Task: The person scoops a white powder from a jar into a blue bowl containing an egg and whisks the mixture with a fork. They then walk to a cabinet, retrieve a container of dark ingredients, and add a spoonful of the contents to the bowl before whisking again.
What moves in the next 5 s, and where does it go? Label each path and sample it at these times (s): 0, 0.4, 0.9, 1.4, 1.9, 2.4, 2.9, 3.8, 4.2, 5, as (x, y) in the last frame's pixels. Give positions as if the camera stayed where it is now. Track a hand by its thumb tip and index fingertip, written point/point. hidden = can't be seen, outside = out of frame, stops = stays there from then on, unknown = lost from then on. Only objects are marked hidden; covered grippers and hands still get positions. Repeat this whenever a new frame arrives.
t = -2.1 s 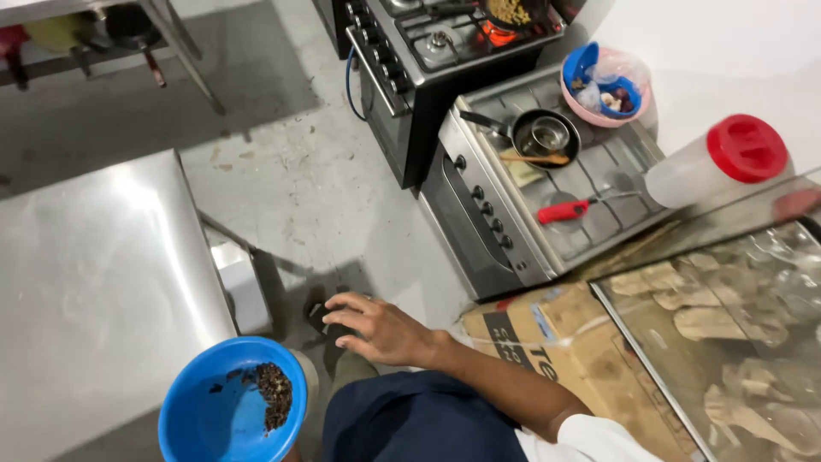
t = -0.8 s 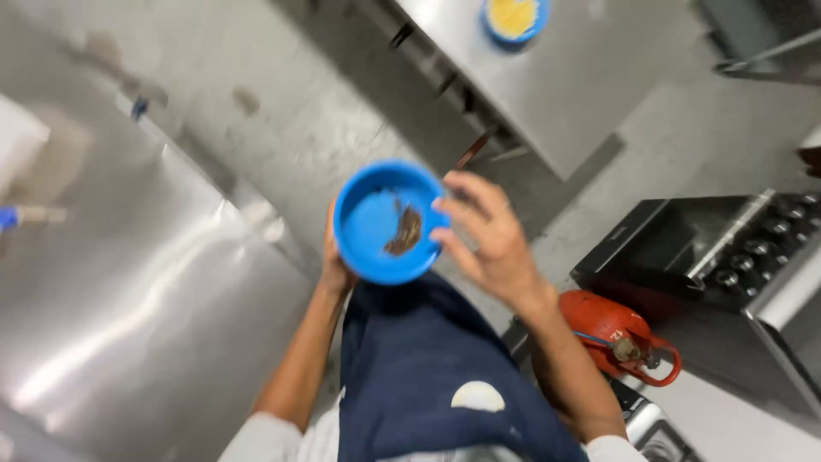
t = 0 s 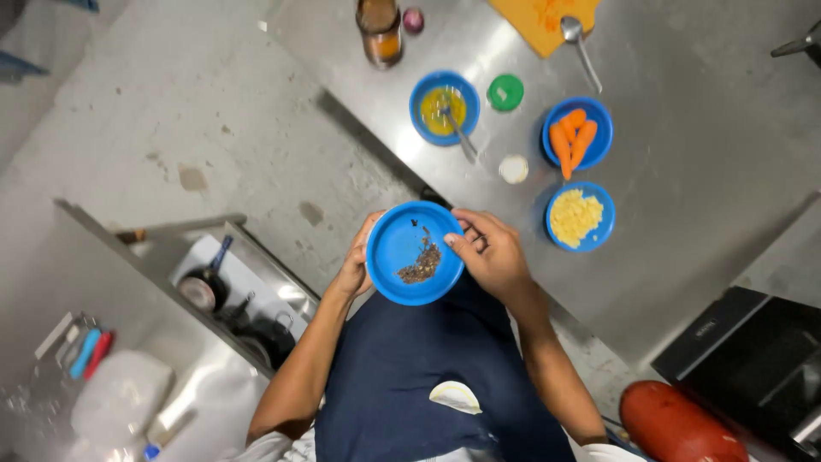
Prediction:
blue bowl of dark spices: (414, 253) (335, 135) (344, 66) (479, 23) (458, 9) stops
clear tub of white powder: hidden hidden (301, 88) (322, 95) (321, 70) (322, 47) stops
round dark blue lid: hidden hidden (306, 75) (322, 85) (316, 63) (319, 38) (315, 33) (315, 33) (314, 33) (323, 52)
red measuring spoon with metal handle: hidden outside outside outside outside hidden hidden outside outside (351, 53)
left hand: (370, 249)/(393, 215) (294, 121)/(320, 102) (293, 55)/(322, 50) (284, 64)/(315, 56) (286, 56)/(301, 41) (291, 19)/(302, 7) outside outside (302, 6)/outside (295, 30)/(293, 25)
right hand: (448, 239)/(453, 215) (361, 115)/(373, 92) (379, 54)/(377, 46) (507, 37)/(511, 28) outside outside outside outside outside (369, 74)/(372, 68)

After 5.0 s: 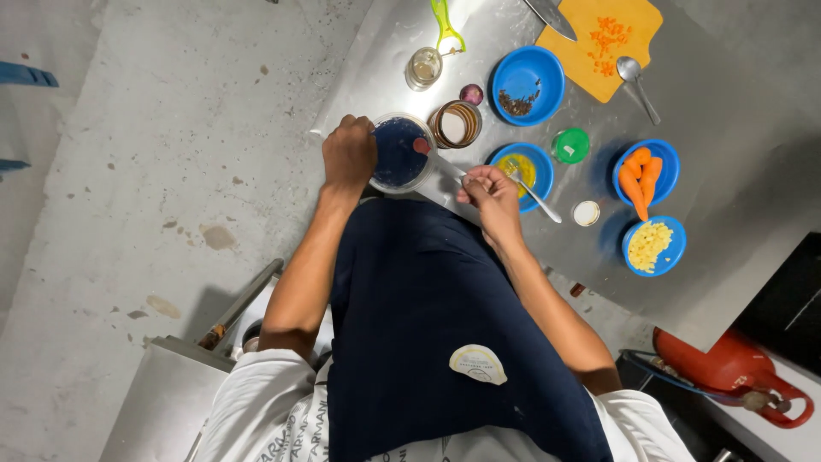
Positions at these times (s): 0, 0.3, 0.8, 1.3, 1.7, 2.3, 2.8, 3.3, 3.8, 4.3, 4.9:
clear tub of white powder: (402, 157) (417, 178) (436, 179) stops
round dark blue lid: (398, 151) (414, 173) (414, 175) (382, 156) (394, 149) (389, 155) (397, 158) (398, 156) (387, 154) (393, 159) (397, 150)
red measuring spoon with metal handle: (437, 158) (443, 166) (446, 161) (447, 181) (451, 175) (452, 70) (561, 86) (546, 88) (554, 95) stops
left hand: (367, 138)/(367, 136) (391, 163)/(383, 159) (400, 172)/(397, 160) (353, 156)/(355, 153) (366, 153)/(370, 149) (360, 160)/(365, 155) (369, 164)/(375, 154) (370, 165)/(378, 156) (365, 160)/(369, 155) (372, 166)/(378, 161) (373, 160)/(378, 156)
right hand: (466, 181)/(468, 175) (463, 190)/(464, 185) (467, 184)/(468, 181) (464, 192)/(465, 190) (469, 187)/(472, 184) (473, 78)/(475, 74) (590, 100)/(591, 96) (566, 102)/(580, 88) (436, 167)/(424, 167) (471, 173)/(465, 178) (445, 180)/(443, 181)

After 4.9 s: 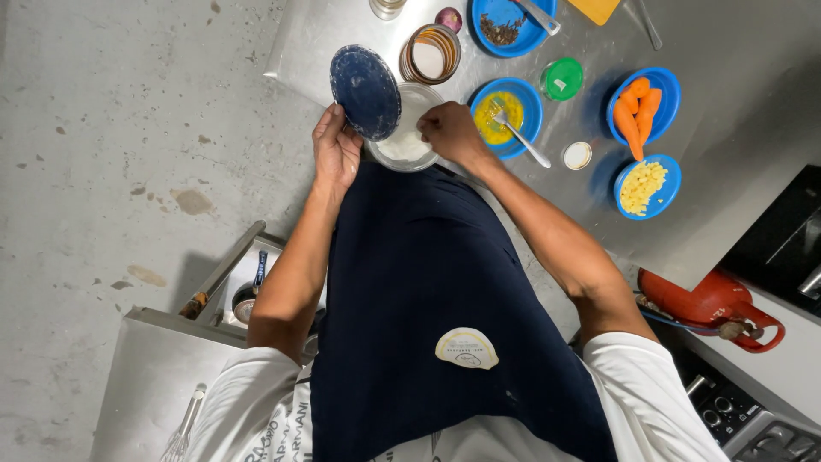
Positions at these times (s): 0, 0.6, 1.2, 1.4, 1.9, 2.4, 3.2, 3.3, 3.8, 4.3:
round dark blue lid: (366, 92) (353, 86) (345, 90) (344, 90) (345, 92) (377, 112) (381, 98) stops
small white scoop: hidden (436, 121) (485, 130) (521, 124) (531, 115) (452, 134) hidden hidden hidden hidden
metal fork: (521, 140) (521, 140) (521, 140) (521, 140) (521, 140) (521, 140) (527, 126) (532, 131) (563, 142) (564, 138)
left hand: (340, 106)/(345, 100) (331, 104)/(337, 99) (322, 108)/(326, 104) (320, 108)/(324, 107) (320, 110)/(324, 108) (341, 114)/(345, 110) (386, 125)/(367, 107) (452, 166)/(452, 140) (523, 165)/(513, 87) (524, 156)/(526, 88)
right hand: (423, 126)/(420, 127) (450, 122)/(443, 128) (508, 140)/(505, 134) (545, 137)/(540, 136) (542, 143)/(540, 131) (460, 142)/(463, 135) (519, 142)/(524, 129) (527, 150)/(541, 133) (554, 157)/(560, 144) (557, 149)/(552, 146)

